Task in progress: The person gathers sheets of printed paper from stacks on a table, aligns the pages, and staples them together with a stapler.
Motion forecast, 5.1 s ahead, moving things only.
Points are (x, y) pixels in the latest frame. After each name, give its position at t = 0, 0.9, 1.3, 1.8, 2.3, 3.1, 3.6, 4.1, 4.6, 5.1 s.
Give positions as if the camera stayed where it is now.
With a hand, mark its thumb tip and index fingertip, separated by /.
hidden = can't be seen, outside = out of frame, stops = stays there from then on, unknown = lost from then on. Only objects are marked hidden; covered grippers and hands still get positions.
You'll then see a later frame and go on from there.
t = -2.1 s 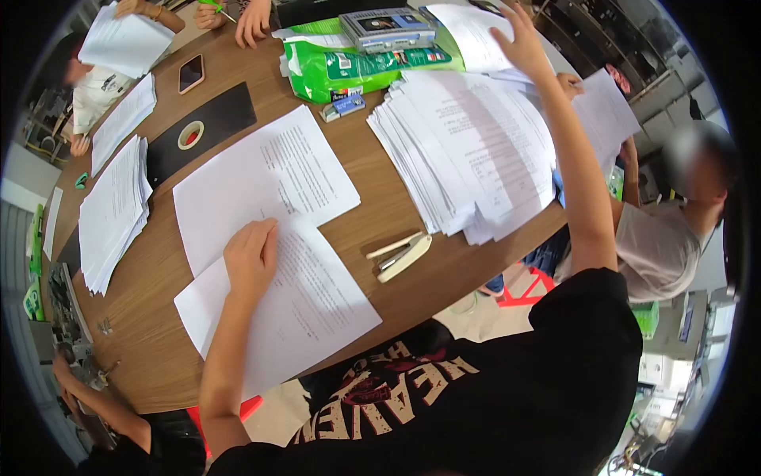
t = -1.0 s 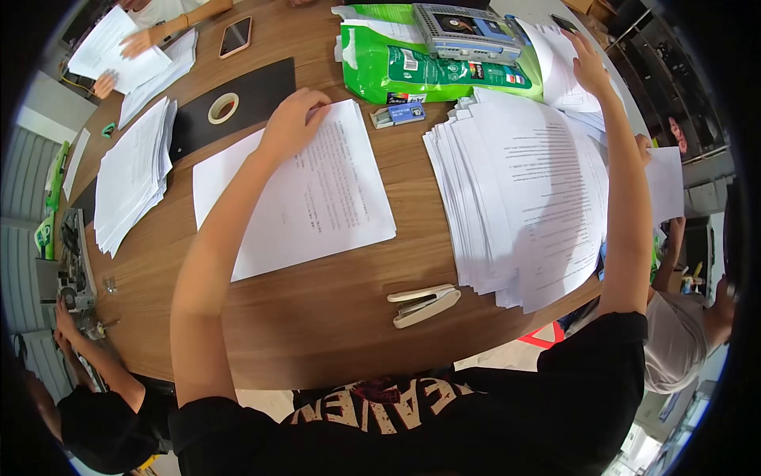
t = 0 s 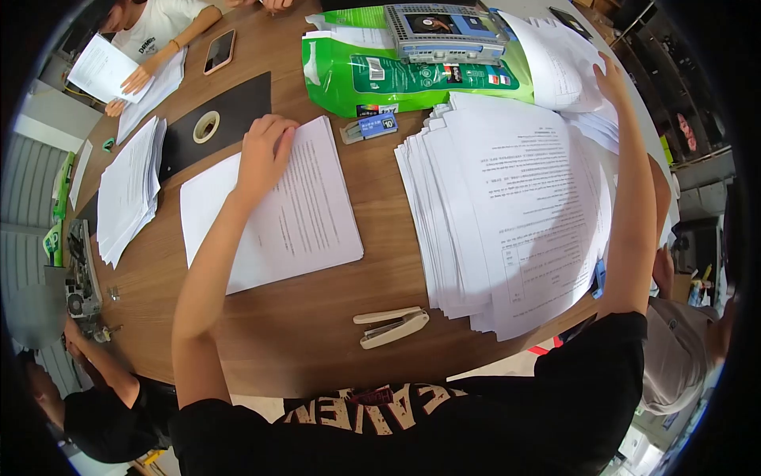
set of printed pages: (274, 207) (154, 128) (274, 183) (263, 169) (254, 229) (283, 213) (276, 215) stops
set of printed pages: (556, 64) (556, 64) (556, 64) (556, 64) (556, 64) (567, 69) (558, 64) (606, 98) (671, 259) (590, 295)
left hand: (291, 131)/(295, 128) (117, 87)/(111, 83) (306, 247)/(316, 239) (248, 196)/(251, 188) (233, 112)/(234, 106) (306, 133)/(308, 123) (285, 164)/(292, 162) (281, 204)/(287, 204) (382, 270)/(393, 272) (487, 220)/(534, 199)
right hand: (592, 62)/(598, 48) (606, 64)/(617, 51) (607, 69)/(615, 55) (607, 76)/(613, 61) (605, 82)/(611, 65) (598, 77)/(601, 64) (550, 28)/(510, 6) (578, 48)/(568, 38) (608, 196)/(597, 173) (523, 229)/(526, 216)

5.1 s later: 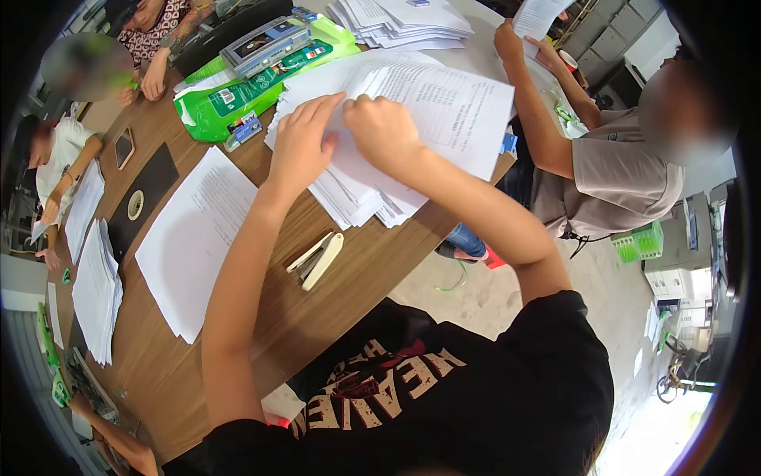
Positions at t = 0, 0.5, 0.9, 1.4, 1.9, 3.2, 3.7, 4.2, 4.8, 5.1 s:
set of printed pages: (434, 119) (383, 123) (391, 124) (392, 126) (392, 132) (274, 81) (161, 202) (162, 306) (171, 300) (171, 305)
left hand: (331, 134)/(344, 95) (295, 110)/(313, 104) (302, 117)/(323, 95) (356, 147)/(367, 133) (355, 146)/(367, 133) (204, 55)/(194, 42) (113, 274)/(102, 252) (158, 383)/(141, 367) (162, 383)/(156, 364) (153, 387)/(152, 368)
right hand: (365, 125)/(361, 115) (405, 174)/(414, 152) (412, 179)/(414, 158) (423, 175)/(419, 156) (409, 194)/(406, 180) (490, 57)/outside (215, 156)/(202, 118) (193, 337)/(178, 316) (207, 331)/(193, 309) (207, 338)/(190, 317)

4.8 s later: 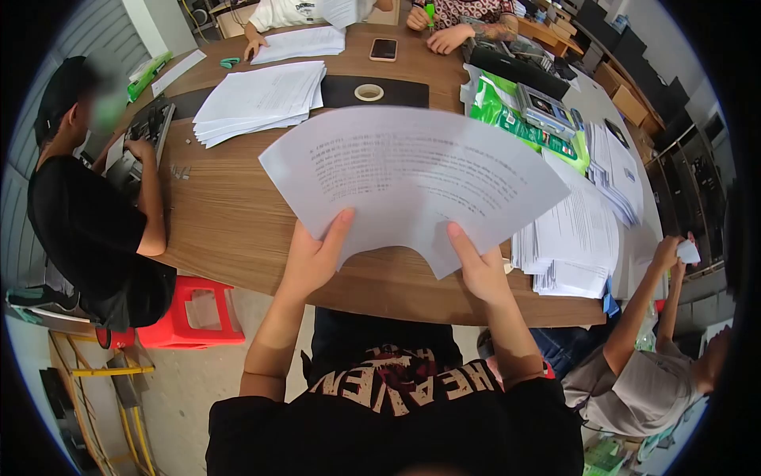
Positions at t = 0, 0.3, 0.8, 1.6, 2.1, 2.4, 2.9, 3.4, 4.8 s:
cream stapler: (508, 265) (508, 265) (508, 265) (508, 265) (484, 264) (482, 230) (462, 215) (466, 215) (489, 238)
set of printed pages: (404, 178) (401, 182) (317, 166) (369, 246) (388, 246) (386, 256) stops
left hand: (348, 211)/(353, 195) (339, 204)/(347, 193) (246, 212)/(260, 159) (404, 177)/(412, 154) (428, 191)/(425, 192) (437, 205)/(436, 205) (438, 208)/(439, 205) (437, 208)/(438, 205) (430, 207)/(429, 205)
right hand: (453, 228)/(445, 205) (452, 231)/(440, 206) (507, 213)/(464, 191) (440, 283)/(441, 266) (488, 273)/(498, 245) (481, 242)/(488, 220) (462, 225)/(472, 210) (465, 225)/(471, 203) (458, 234)/(476, 200)

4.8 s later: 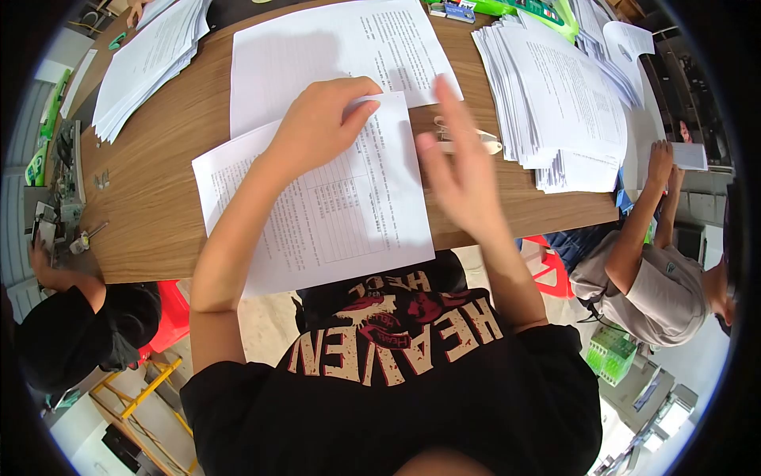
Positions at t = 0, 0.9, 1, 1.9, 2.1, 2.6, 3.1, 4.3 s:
cream stapler: (473, 138) (425, 114) (423, 115) (460, 146) (469, 149) stops
set of printed pages: (321, 196) (320, 202) (320, 203) (319, 195) (327, 195) (314, 154) (346, 72) (335, 70)
left hand: (372, 106)/(372, 104) (382, 112)/(384, 104) (380, 112)/(382, 105) (377, 107)/(378, 98) (390, 114)/(391, 103) (172, 158)/(174, 148) (236, 104)/(254, 89) (251, 130)/(252, 124)
right hand: (424, 139)/(442, 84) (431, 131)/(432, 102) (431, 130)/(430, 102) (459, 163)/(457, 127) (427, 127)/(427, 93) (416, 34)/(415, 33) (467, 55)/(458, 49) (537, 106)/(528, 79)

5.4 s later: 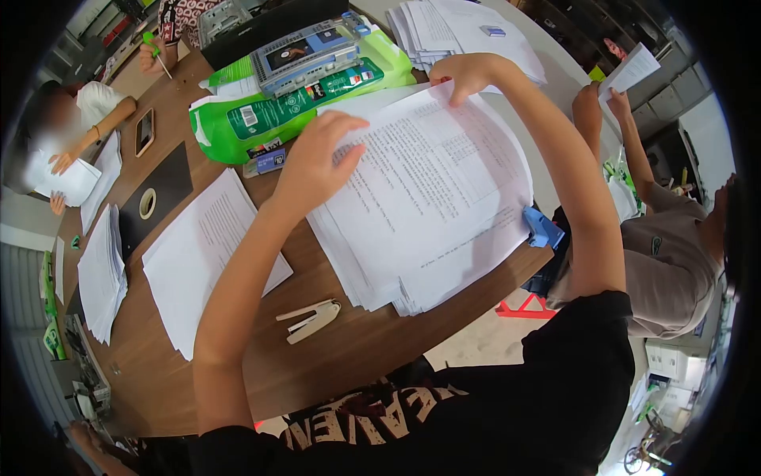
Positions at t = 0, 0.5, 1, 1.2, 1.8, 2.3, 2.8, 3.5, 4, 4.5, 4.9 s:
set of printed pages: (416, 173) (418, 174) (276, 305) (185, 395) (173, 387) (175, 392) (193, 398) (199, 424) (201, 415) (212, 401) (210, 404)
left hand: (363, 148)/(366, 130) (390, 136)/(386, 119) unknown
right hand: (458, 107)/(441, 91) (481, 89)/(462, 74) unknown

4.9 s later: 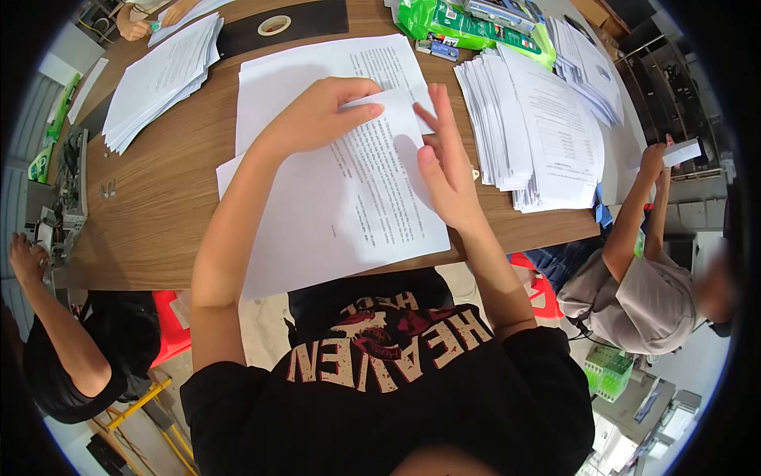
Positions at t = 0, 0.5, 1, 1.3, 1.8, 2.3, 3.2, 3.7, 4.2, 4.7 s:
set of printed pages: (337, 196) (325, 193) (377, 182) (370, 83) (293, 172) (342, 167) (312, 231) (305, 225) (198, 226) (227, 227)
left hand: (380, 112)/(380, 107) (351, 109)/(353, 92) unknown
right hand: (405, 157)/(427, 95) (399, 94)/(401, 87) unknown

